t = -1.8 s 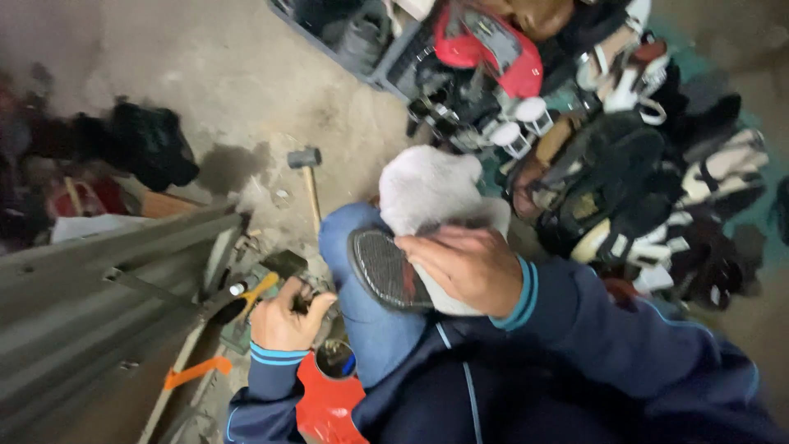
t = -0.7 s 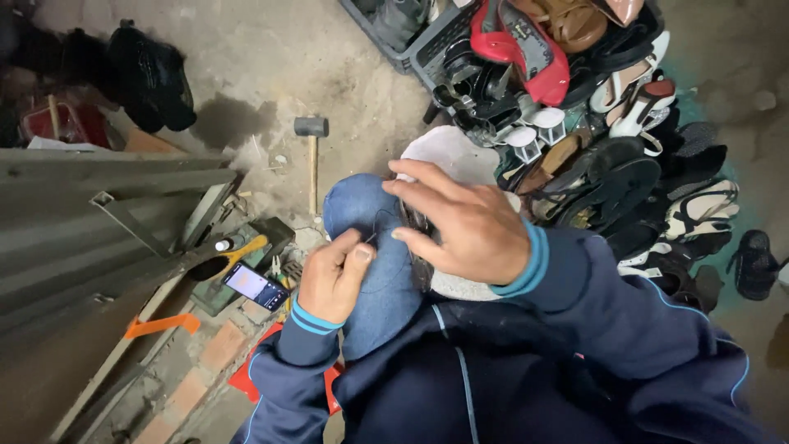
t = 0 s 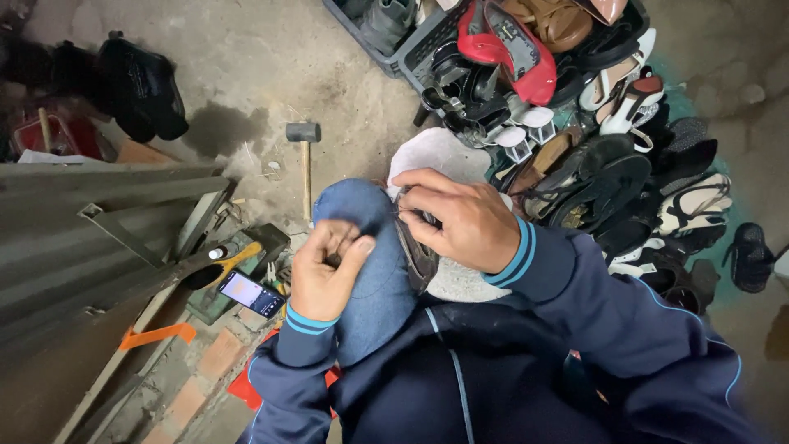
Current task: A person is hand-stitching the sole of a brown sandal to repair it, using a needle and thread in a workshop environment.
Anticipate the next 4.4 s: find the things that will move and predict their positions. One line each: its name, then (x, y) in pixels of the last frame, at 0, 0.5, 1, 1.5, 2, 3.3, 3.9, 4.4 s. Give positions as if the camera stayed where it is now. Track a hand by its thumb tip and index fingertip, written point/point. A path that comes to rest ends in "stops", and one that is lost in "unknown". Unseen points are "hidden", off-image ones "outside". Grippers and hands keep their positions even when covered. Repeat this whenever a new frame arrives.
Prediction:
brown sandal: (417, 243) (432, 231) (433, 232) (436, 233) (434, 232) (433, 232) (434, 229) (438, 228)
stitching awl needle: (335, 257) (372, 257) (414, 238) (421, 233) (244, 338) hidden hidden hidden
dark sewing thread: hidden hidden hidden (420, 229) (363, 256) (360, 253) (353, 251) (353, 251)
left hand: (366, 238)/(360, 232) (402, 251)/(401, 256) (404, 229)/(419, 227) (419, 212)/(427, 211) (277, 323)/(277, 344) (422, 266)/(438, 239) (425, 262)/(443, 236) (424, 251)/(435, 226)
right hand: (405, 212)/(408, 214) (445, 207)/(463, 203) (452, 206)/(488, 226) (453, 201)/(485, 223) (453, 208)/(492, 223) (488, 216)/(486, 185) (465, 247)/(479, 228) (455, 239)/(477, 234)

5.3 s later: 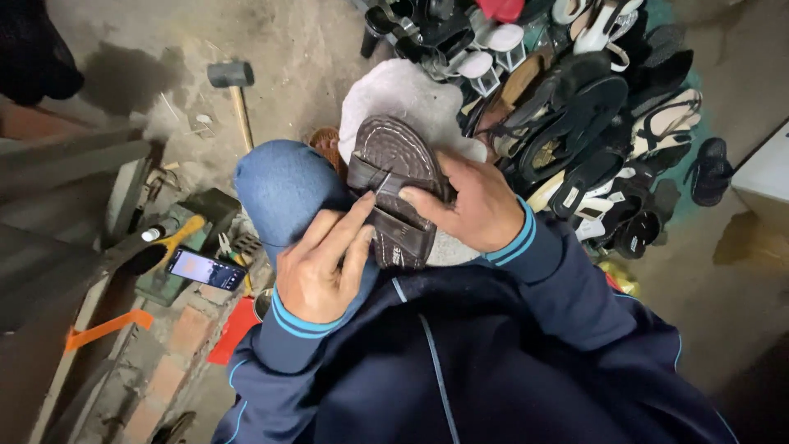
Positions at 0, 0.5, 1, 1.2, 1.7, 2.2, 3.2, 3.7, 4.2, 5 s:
brown sandal: (396, 192) (392, 180) (395, 183) (395, 183) (383, 187) (370, 169) (366, 160) (368, 185) (375, 199) (370, 207)
stitching awl needle: (378, 187) (384, 172) (387, 175) (389, 175) (369, 187) (362, 184) (354, 186) (350, 187) (363, 175) (360, 185)
dark sewing thread: hidden hidden hidden hidden hidden hidden hidden (413, 122) (410, 187) (391, 171)
left hand: (366, 225)/(375, 199) (371, 209)/(382, 181) (372, 210)/(384, 184) (373, 211)/(385, 184) (346, 220)/(366, 194) (331, 211)/(370, 183) (340, 187)/(366, 171) (336, 195)/(343, 186) (344, 195)/(335, 202) (349, 198)/(320, 219)
right hand: (410, 178)/(423, 171) (407, 177)/(418, 167) (408, 179)/(426, 175) (406, 178)/(430, 178) (377, 205)/(412, 201) (368, 197)/(384, 186) (364, 189)/(382, 178) (472, 109)/(479, 103) (427, 198)/(420, 197) (402, 171)/(371, 130)

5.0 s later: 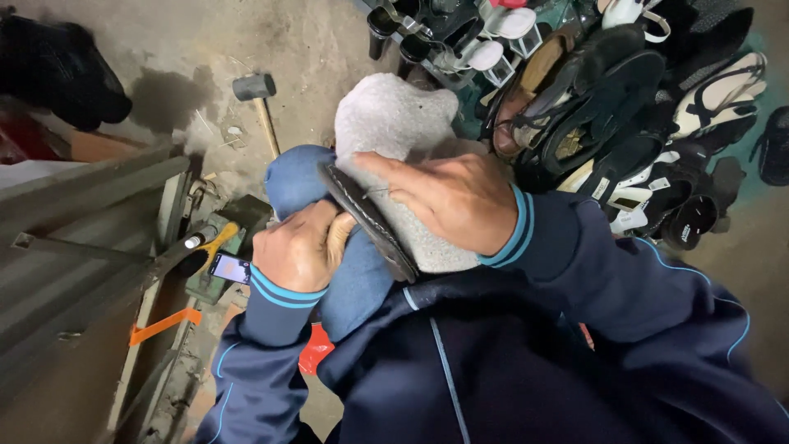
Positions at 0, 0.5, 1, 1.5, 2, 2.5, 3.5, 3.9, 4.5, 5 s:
brown sandal: (369, 222) (369, 222) (369, 222) (368, 220) (383, 210) (379, 207) (387, 206) (387, 203) (396, 207) (396, 207)
stitching awl needle: (364, 197) (283, 248) (325, 233) (306, 238) (361, 203) (361, 277) (359, 198) (354, 193) (281, 323) (226, 328)
dark sewing thread: (378, 190) (335, 240) (346, 232) (345, 227) (320, 240) (294, 253) hidden hidden (342, 253) (321, 245)
left hand: (352, 212)/(327, 232) (308, 246)/(277, 271) (315, 239)/(315, 263) (329, 225)/(320, 220) (348, 200)/(356, 197) (384, 246)/(374, 271) (347, 197)/(352, 189) (344, 199)/(349, 188) (310, 307)/(309, 327) (242, 305)/(232, 295)
right hand: (396, 186)/(358, 151) (407, 202)/(381, 198) (380, 227)/(361, 194) (357, 193)/(351, 197) (376, 188)/(383, 167) (382, 180)/(393, 186) (383, 173)/(417, 197) (390, 188)/(413, 194) (433, 172)/(432, 165) (477, 168)/(481, 140)

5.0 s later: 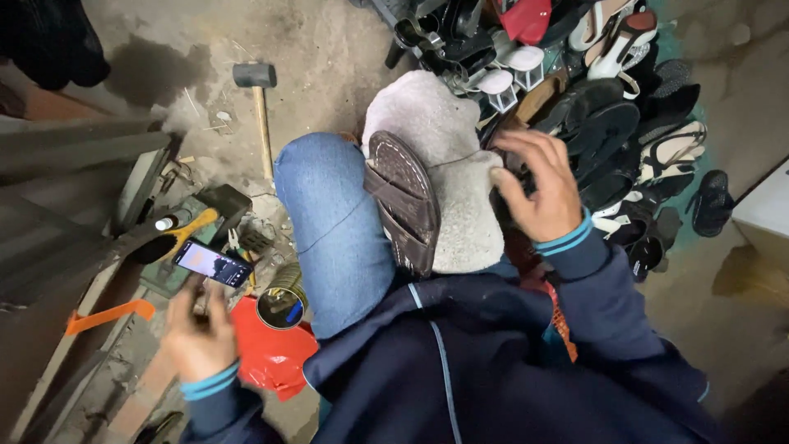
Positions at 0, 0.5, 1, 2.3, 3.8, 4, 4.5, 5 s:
brown sandal: (403, 203) (405, 199) (412, 193) (471, 210) (455, 206) (451, 208) (432, 212) (433, 206)
stitching awl needle: (201, 314) (386, 230) (416, 221) (381, 208) (457, 190) (456, 190) (449, 187) (450, 182)
dark sewing thread: (327, 231) (447, 184) (464, 181) hidden (383, 186) (383, 186) hidden hidden
left hand: (223, 291)/(212, 280) (387, 215)/(396, 197) (399, 211)/(415, 183) (388, 244)/(378, 204) (428, 224)/(449, 191) (423, 224)/(446, 189) (422, 220)/(448, 184) (429, 212)/(452, 178)
right hand: (493, 170)/(497, 147) (485, 173)/(477, 188) (508, 150)/(505, 170) (495, 208)/(512, 167) (499, 213)/(500, 178) (491, 220)/(490, 200) (476, 233)/(477, 195) (479, 222)/(476, 186)

